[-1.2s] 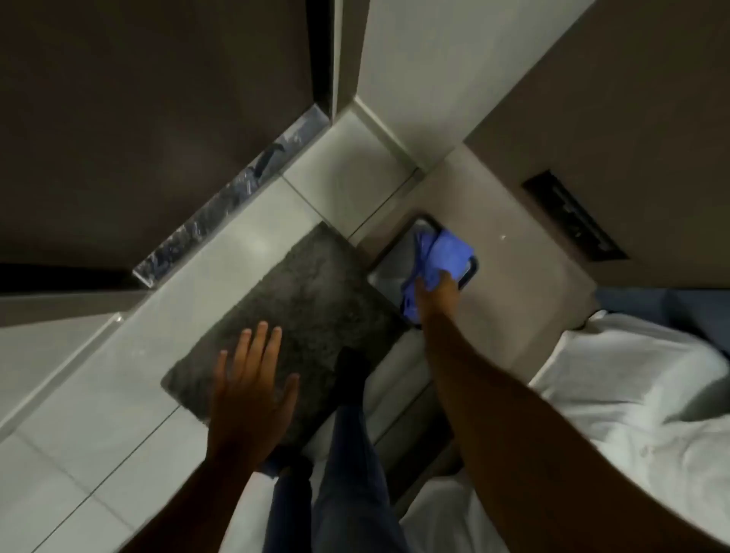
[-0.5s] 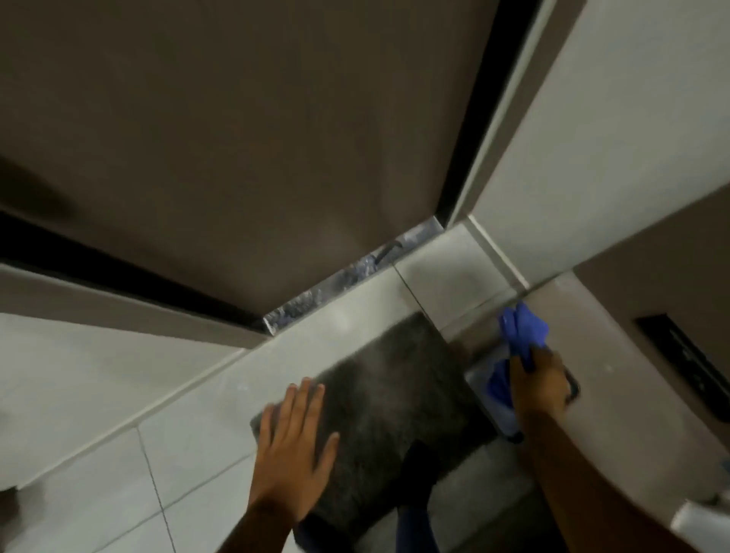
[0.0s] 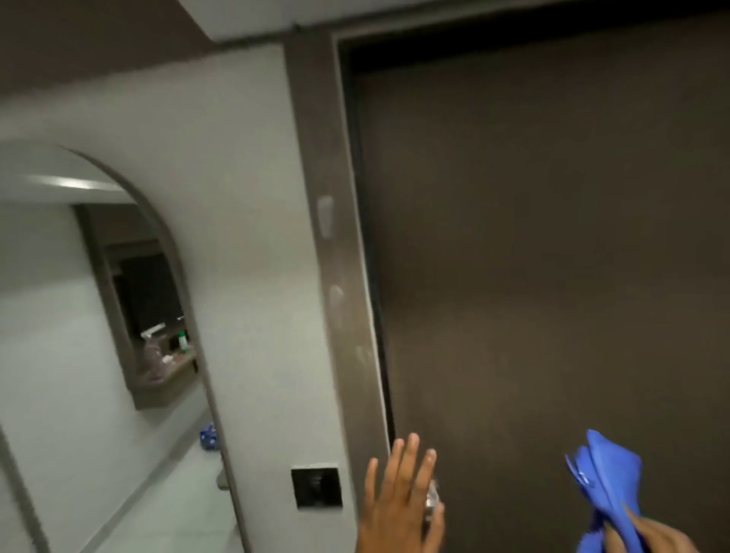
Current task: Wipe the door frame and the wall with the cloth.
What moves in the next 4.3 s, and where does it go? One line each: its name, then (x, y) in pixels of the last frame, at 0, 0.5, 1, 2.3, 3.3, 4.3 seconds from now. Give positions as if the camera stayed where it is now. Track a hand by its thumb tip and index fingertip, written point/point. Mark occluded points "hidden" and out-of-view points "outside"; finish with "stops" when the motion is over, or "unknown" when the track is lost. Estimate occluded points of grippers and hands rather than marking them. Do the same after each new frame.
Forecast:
blue cloth: (607, 488) (378, 295) (326, 260) (331, 338) (329, 299) (329, 173)
left hand: (447, 525)/(431, 453) (285, 292)/(272, 254) stops
right hand: (570, 445)/(585, 471) (367, 316)/(376, 318) (318, 292)/(325, 247) (345, 378)/(330, 341) (332, 317)/(328, 278) (346, 207)/(327, 158)

